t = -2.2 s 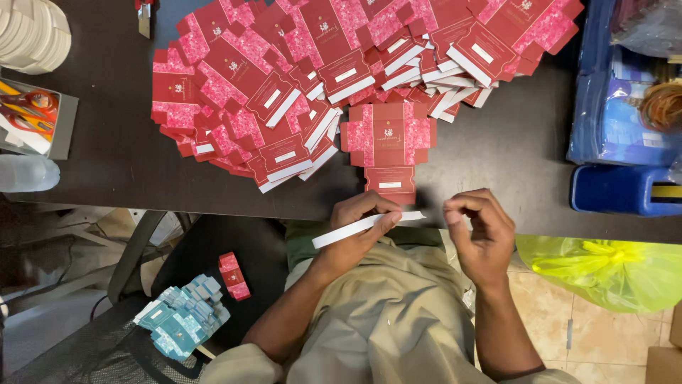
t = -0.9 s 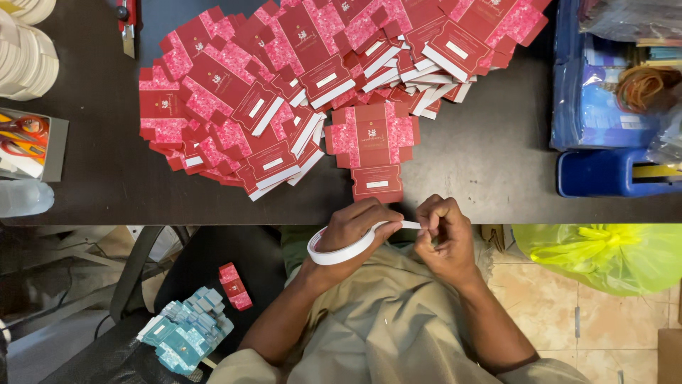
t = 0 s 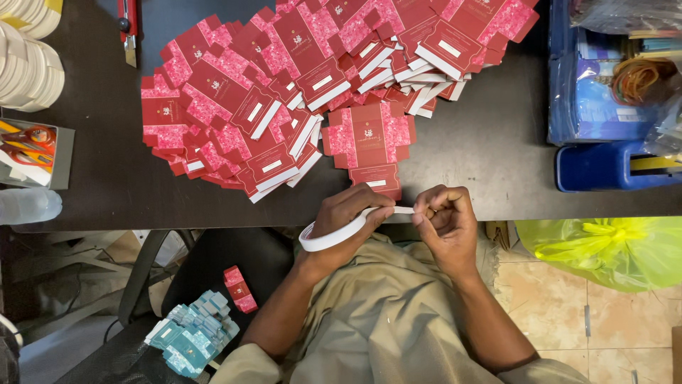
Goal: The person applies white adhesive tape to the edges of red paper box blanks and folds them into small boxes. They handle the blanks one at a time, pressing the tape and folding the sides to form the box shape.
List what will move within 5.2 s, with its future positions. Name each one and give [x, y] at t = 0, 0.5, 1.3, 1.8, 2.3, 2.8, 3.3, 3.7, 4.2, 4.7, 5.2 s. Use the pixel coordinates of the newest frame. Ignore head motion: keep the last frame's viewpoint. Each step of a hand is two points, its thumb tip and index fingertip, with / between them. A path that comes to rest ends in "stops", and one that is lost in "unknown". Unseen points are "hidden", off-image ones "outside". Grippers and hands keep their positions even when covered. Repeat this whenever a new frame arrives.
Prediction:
white adhesive tape roll: [334, 230] [339, 222] [352, 225] [335, 217] [340, 221] [343, 223] [340, 220] [316, 209] [313, 211] [312, 212] [306, 211]
left hand: [390, 206]/[396, 204] [393, 204]/[392, 205] [405, 202]/[413, 202] [384, 198]/[381, 192] [385, 200]/[380, 201] [386, 198]/[379, 202] [389, 204]/[380, 199] [357, 188]/[367, 183] [354, 192]/[368, 183] [353, 191]/[368, 182] [347, 190]/[364, 185]
right hand: [416, 213]/[437, 205] [416, 237]/[437, 225] [425, 210]/[420, 208] [424, 191]/[418, 183] [412, 194]/[405, 190] [409, 192]/[404, 189] [399, 189]/[406, 186] [397, 189]/[405, 185] [397, 189]/[406, 185] [397, 191]/[404, 185] [377, 187]/[372, 173]

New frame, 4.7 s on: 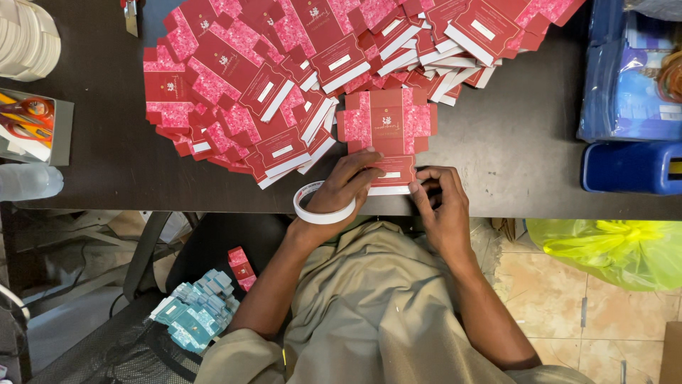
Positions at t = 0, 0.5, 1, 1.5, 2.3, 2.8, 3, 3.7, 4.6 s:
white adhesive tape roll: [324, 203] [318, 201] [326, 204] [319, 197] [328, 195] [222, 200] [308, 229] [346, 226] [361, 214]
red paper box blank: [388, 131] [388, 131] [388, 131] [388, 131] [381, 147] [251, 85] [262, 97] stops
left hand: [368, 182]/[384, 174] [361, 181]/[380, 177] [359, 190]/[385, 176] [356, 191]/[383, 181] [373, 185]/[380, 199] [255, 167]/[247, 145] [326, 219]/[335, 170] [398, 209]/[394, 204] [405, 194]/[401, 189]
right hand: [413, 184]/[421, 177] [394, 180]/[389, 164] [392, 179]/[389, 163] [376, 203]/[389, 166] [383, 214]/[381, 191] [393, 219]/[380, 212] [376, 220]/[362, 201] [410, 207]/[413, 201] [423, 193]/[419, 184]

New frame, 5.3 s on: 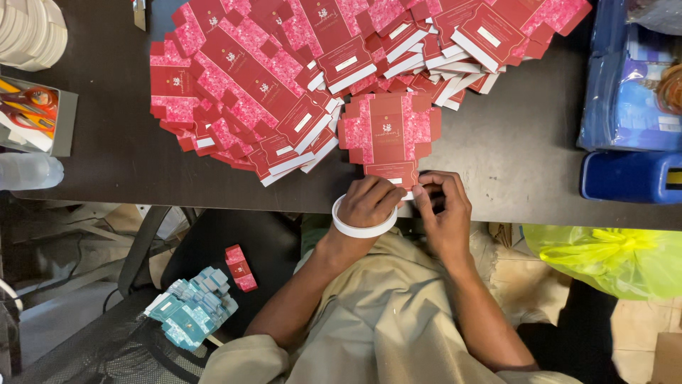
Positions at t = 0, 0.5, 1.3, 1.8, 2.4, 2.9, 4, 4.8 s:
white adhesive tape roll: [364, 215] [319, 207] [321, 212] [329, 218] [302, 225] [280, 195] [349, 234] [363, 212]
red paper box blank: [389, 138] [389, 138] [389, 138] [389, 138] [384, 141] [332, 117] [241, 98] [241, 98]
left hand: [408, 194]/[401, 196] [357, 189]/[372, 182] [360, 188]/[373, 180] [359, 191]/[374, 180] [338, 193]/[355, 181] [330, 187]/[332, 199] [376, 231]/[408, 205] [404, 191]/[401, 191]
right hand: [417, 185]/[422, 180] [416, 187]/[423, 183] [381, 186]/[387, 173] [373, 187]/[375, 170] [389, 186]/[387, 178] [397, 228]/[392, 204] [398, 222]/[388, 214] [428, 192]/[427, 184]

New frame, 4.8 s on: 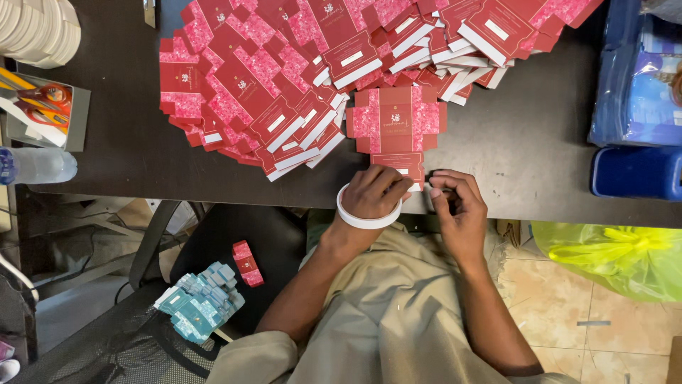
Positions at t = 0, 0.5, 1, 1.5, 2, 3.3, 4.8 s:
white adhesive tape roll: [369, 207] [372, 207] [371, 207] [321, 195] stops
left hand: [409, 186]/[407, 187] [412, 185]/[408, 187] [412, 186]/[407, 186] [363, 180]/[377, 173] stops
right hand: [434, 188]/[433, 180] [428, 190]/[426, 181] [421, 179]/[424, 169] [420, 178]/[423, 168] [418, 179]/[423, 169] [397, 179]/[415, 159] [367, 181]/[384, 154]

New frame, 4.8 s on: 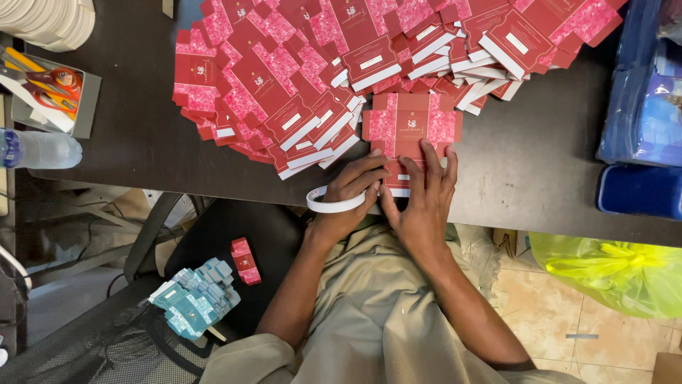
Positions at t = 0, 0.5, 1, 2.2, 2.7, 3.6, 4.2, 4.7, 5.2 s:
white adhesive tape roll: [336, 199] [341, 206] [321, 212] [346, 233] [367, 214] [378, 210] [374, 208] [332, 187] [333, 187]
red paper box blank: [411, 134] [411, 134] [412, 131] [263, 69] stops
left hand: [379, 180]/[392, 175] [371, 199]/[401, 179] [367, 184]/[380, 179] [381, 222]/[393, 178] [414, 194]/[413, 191] [417, 187]/[414, 193] [423, 201]/[419, 189] [372, 179]/[387, 173] [370, 179]/[386, 175]
right hand: [382, 183]/[402, 157] [388, 183]/[403, 157] [434, 163]/[425, 163] [390, 222]/[375, 206] [461, 197]/[461, 185] [444, 192]/[439, 180] [434, 184]/[442, 179] stops

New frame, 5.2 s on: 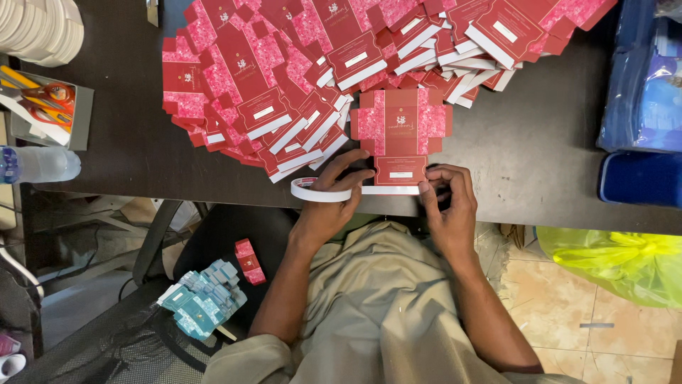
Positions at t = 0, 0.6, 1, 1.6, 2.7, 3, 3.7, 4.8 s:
white adhesive tape roll: [321, 190] [322, 190] [324, 192] [322, 192] [334, 201] [342, 208] [358, 213] [352, 208]
left hand: [358, 180]/[373, 175] [359, 181]/[373, 176] [361, 183]/[373, 179] [359, 183]/[372, 181] [377, 189]/[376, 180] [376, 193]/[375, 183] [384, 187]/[382, 191] [379, 203]/[383, 189]
right hand: [423, 182]/[431, 178] [425, 181]/[432, 178] [425, 180]/[432, 178] [424, 182]/[431, 178] [394, 183]/[396, 167] [394, 183]/[396, 168] [395, 183]/[396, 167] [380, 202]/[389, 165]

